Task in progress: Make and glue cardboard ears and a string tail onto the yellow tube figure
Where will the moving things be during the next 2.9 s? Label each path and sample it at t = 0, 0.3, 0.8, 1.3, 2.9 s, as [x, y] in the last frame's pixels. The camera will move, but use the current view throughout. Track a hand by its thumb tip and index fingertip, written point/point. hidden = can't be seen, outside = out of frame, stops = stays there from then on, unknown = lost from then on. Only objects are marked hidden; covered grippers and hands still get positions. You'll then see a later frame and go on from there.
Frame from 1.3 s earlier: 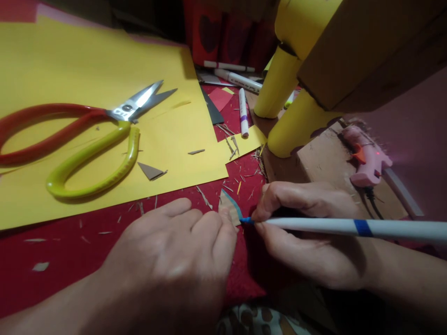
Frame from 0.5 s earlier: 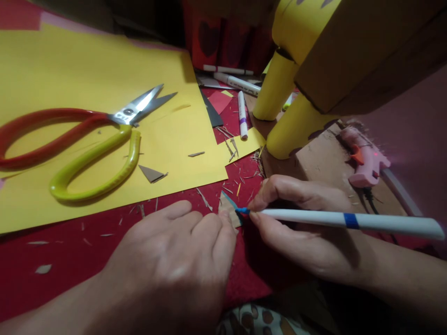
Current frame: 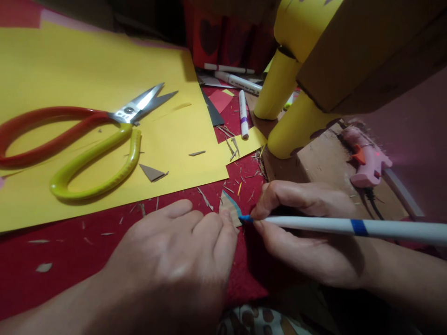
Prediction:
left hand: [226, 238]/[228, 225] [228, 237]/[231, 222] [226, 238]/[231, 220] [228, 236]/[232, 220] [211, 235]/[228, 216]
right hand: [265, 222]/[263, 228] [269, 227]/[268, 236] [265, 213]/[261, 222] [263, 212]/[261, 221] [259, 200]/[235, 202]

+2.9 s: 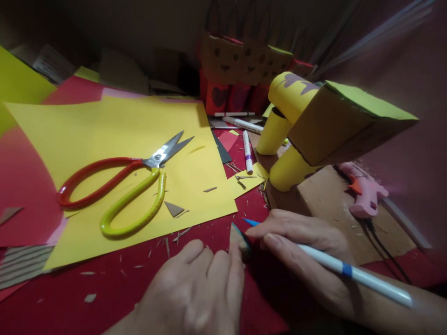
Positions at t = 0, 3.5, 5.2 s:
white marker with blue tip: [331, 262] [305, 240] [303, 244]
right hand: [267, 237]/[247, 240] [254, 233]/[256, 241] [250, 237]/[252, 243]

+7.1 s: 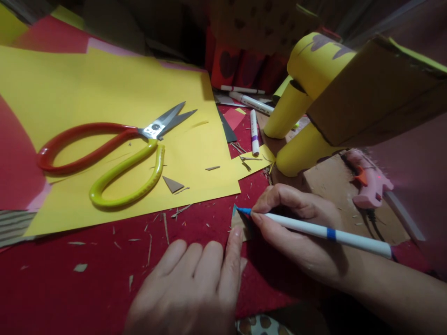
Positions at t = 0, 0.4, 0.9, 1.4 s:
white marker with blue tip: [316, 231] [333, 230] [318, 234] [318, 235]
right hand: [257, 217]/[262, 224] [266, 216]/[271, 221] [254, 218]/[260, 225] [253, 224]/[260, 233]

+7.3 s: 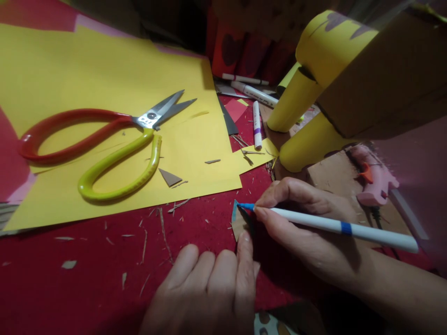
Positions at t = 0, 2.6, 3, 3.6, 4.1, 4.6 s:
white marker with blue tip: [330, 224] [336, 232] [338, 230] [334, 233] [346, 185] [334, 227]
cardboard ear with blue outline: [240, 220] [241, 220] [240, 219] [241, 223] [244, 230] [245, 239]
left hand: [245, 262]/[246, 236] [240, 263]/[243, 246] [231, 268]/[240, 239] [257, 267]/[251, 240] [258, 272]/[258, 247] [254, 278]/[257, 258]
right hand: [258, 208]/[264, 215] [257, 228]/[269, 238] [258, 218]/[268, 220] [264, 226]/[269, 225] [275, 200]/[287, 204] [266, 234]/[280, 240]

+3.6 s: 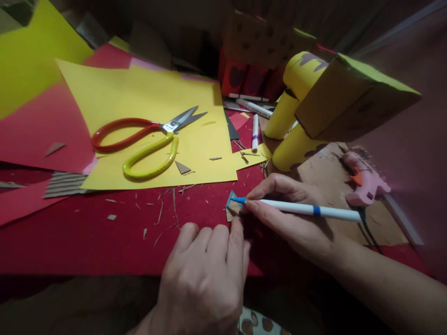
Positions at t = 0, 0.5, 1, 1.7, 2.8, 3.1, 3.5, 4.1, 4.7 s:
white marker with blue tip: [299, 207] [304, 169] [301, 205] [292, 213] [294, 215] [295, 211] stops
cardboard ear with blue outline: [233, 206] [235, 210] [235, 217] stops
left hand: [243, 241]/[240, 220] [244, 244]/[244, 224] [240, 249]/[243, 232] [238, 246]/[238, 238] [238, 245]/[238, 237] [241, 246]/[240, 234] stops
right hand: [247, 202]/[253, 204] [255, 182]/[263, 184] [250, 211]/[260, 214] [242, 217]/[248, 220] [245, 222]/[251, 225] [243, 216]/[250, 219] stops

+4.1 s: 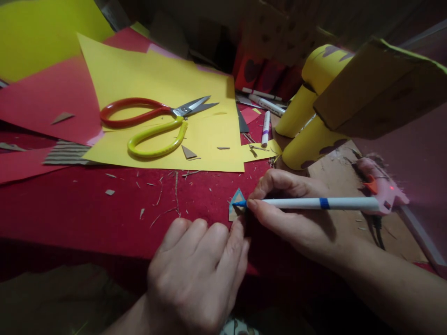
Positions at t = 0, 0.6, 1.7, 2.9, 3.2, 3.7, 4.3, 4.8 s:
white marker with blue tip: [307, 204] [308, 204] [306, 209] [316, 206] [313, 205] [311, 209] [313, 209] [317, 205]
left hand: [241, 238]/[241, 224] [241, 238]/[241, 224] [239, 238]/[238, 230] [243, 244]/[243, 231] [245, 248]/[239, 225] [250, 255]/[241, 224] stops
right hand: [251, 205]/[259, 210] [250, 205]/[256, 209] [252, 216]/[258, 218] [250, 204]/[258, 208] [248, 204]/[257, 207] [256, 215]/[260, 217] [255, 220]/[259, 220] [252, 214]/[261, 216]

